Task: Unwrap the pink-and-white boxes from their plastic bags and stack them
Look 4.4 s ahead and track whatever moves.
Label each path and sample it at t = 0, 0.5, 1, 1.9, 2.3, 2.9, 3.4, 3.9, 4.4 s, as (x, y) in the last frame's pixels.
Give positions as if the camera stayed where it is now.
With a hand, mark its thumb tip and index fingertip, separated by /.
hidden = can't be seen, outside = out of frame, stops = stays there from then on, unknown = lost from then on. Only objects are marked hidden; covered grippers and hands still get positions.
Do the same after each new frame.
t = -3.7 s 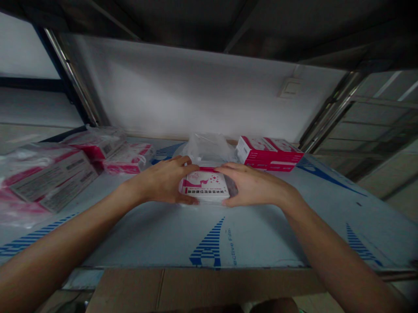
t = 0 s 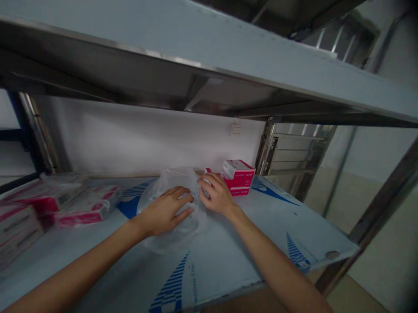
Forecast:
clear plastic bag: (172, 219) (167, 218) (167, 221) (194, 214) (178, 208) (170, 195) (163, 201) (147, 212) (151, 214)
left hand: (192, 210)/(195, 204) (147, 225)/(156, 212) (163, 234)/(173, 221) (157, 200)/(156, 213) (160, 204)/(154, 196) (161, 208)/(163, 191) (143, 195)/(139, 195) (126, 180)/(130, 179) (132, 184)/(142, 179)
right hand: (203, 189)/(198, 183) (182, 206)/(176, 203) (174, 224)/(162, 194) (215, 172)/(219, 172) (207, 177)/(207, 175) (190, 197)/(189, 185) (182, 214)/(179, 192) (191, 196)/(188, 184) (183, 207)/(189, 181)

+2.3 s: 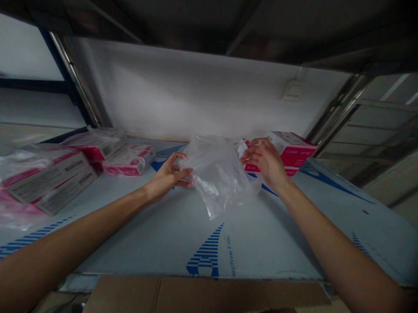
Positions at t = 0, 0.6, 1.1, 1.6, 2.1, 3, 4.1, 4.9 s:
clear plastic bag: (219, 178) (209, 161) (200, 166) (183, 177) (187, 180) (210, 145) (202, 152) (210, 149)
left hand: (194, 169)/(187, 160) (195, 174)/(197, 156) (175, 157)/(172, 157) (158, 137)/(162, 137) (164, 144)/(173, 140) (201, 146)/(198, 142) (197, 151)/(200, 147) (137, 172)/(142, 160)
right hand: (254, 147)/(252, 144) (228, 167)/(227, 153) (219, 184)/(216, 160) (232, 166)/(227, 152) (220, 177)/(225, 149) (225, 145)/(222, 136) (208, 143)/(211, 142) (169, 162)/(167, 166)

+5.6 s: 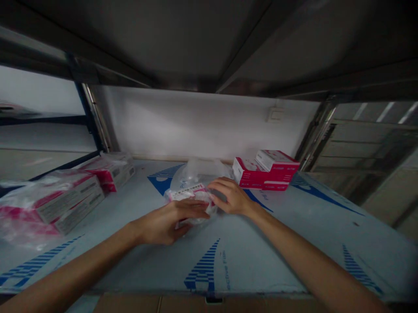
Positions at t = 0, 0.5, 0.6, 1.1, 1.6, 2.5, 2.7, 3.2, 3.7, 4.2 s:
pink-and-white box: (192, 200) (197, 206) (195, 205) (195, 206) (191, 206) (196, 200) (196, 200) (197, 204) (195, 211) (196, 205)
clear plastic bag: (193, 198) (197, 208) (195, 208) (191, 210) (192, 209) (192, 212) (198, 212) (199, 198) (198, 204) (197, 197)
left hand: (187, 226)/(212, 217) (187, 212)/(196, 192) (184, 193)/(191, 189) (185, 188)/(192, 194) (192, 210)/(196, 199) (186, 202)/(190, 190) (186, 202)/(188, 211) (189, 225)/(188, 199) (195, 203)/(194, 196) (195, 213)/(195, 187)
right hand: (211, 197)/(207, 191) (211, 197)/(206, 190) (209, 200)/(202, 190) (209, 224)/(198, 193) (212, 209)/(217, 208) (219, 213)/(225, 214) (217, 212)/(227, 216) (217, 199)/(208, 192) (204, 198)/(198, 198) (204, 191)/(203, 184)

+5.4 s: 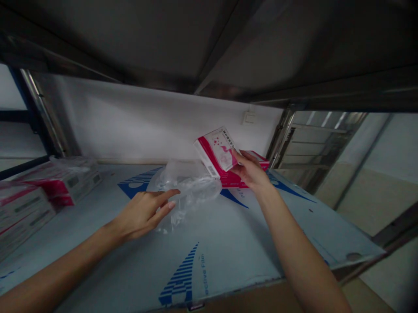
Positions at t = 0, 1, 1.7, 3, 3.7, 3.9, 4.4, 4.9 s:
pink-and-white box: (219, 151) (222, 158) (232, 157) (229, 160) stops
clear plastic bag: (184, 197) (186, 203) (187, 212) (179, 210) (197, 188) (199, 185) (194, 186) (182, 183)
left hand: (173, 204)/(180, 193) (203, 193)/(207, 176) (225, 167)/(227, 155) (171, 187)/(160, 197) (175, 207)/(171, 195) (176, 206)/(174, 191) (167, 187)/(157, 181) (157, 175)/(143, 154)
right hand: (232, 151)/(231, 150) (238, 148)/(236, 150) (243, 158)/(239, 155) (195, 197)/(195, 198) (214, 162)/(215, 158) (220, 159)/(220, 155) (232, 156)/(235, 150) (192, 192)/(196, 164)

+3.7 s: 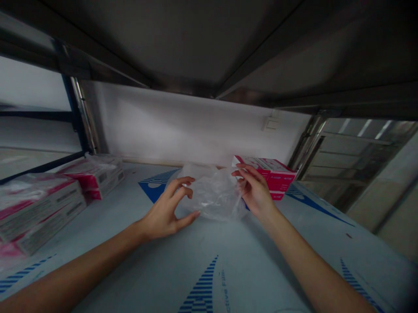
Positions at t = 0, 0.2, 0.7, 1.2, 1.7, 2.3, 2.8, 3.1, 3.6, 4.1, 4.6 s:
clear plastic bag: (216, 195) (218, 192) (213, 192) (200, 188) (203, 189) (176, 199) (197, 206) (202, 168) (202, 174) (202, 179) (199, 181)
left hand: (195, 213)/(193, 200) (196, 212)/(196, 197) (190, 192)/(179, 185) (179, 178)/(165, 155) (182, 185)/(187, 179) (154, 165)/(154, 166) (177, 182)/(173, 161) (181, 147)/(180, 139) (190, 169)/(192, 161) (206, 177)/(201, 163) (204, 182)/(199, 169)
right hand: (239, 170)/(238, 165) (245, 167)/(245, 162) (257, 164)/(260, 157) (214, 200)/(217, 169) (213, 202)/(218, 168) (220, 184)/(220, 177) (217, 187)/(224, 170) (218, 157)/(215, 153) (220, 173)/(215, 167) (203, 167)/(206, 162) (203, 172)/(206, 168)

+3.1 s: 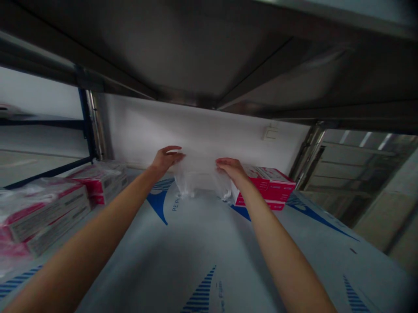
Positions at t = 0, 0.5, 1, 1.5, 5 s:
clear plastic bag: (202, 177) (203, 182) (202, 187) (200, 188) (199, 188)
left hand: (183, 156)/(182, 148) (190, 176)/(193, 169) (206, 185)/(202, 171) (205, 190)/(199, 176) (187, 228)/(194, 216)
right hand: (218, 166)/(216, 162) (220, 181)/(216, 175) (204, 175)/(207, 170) (203, 180)/(206, 175) unknown

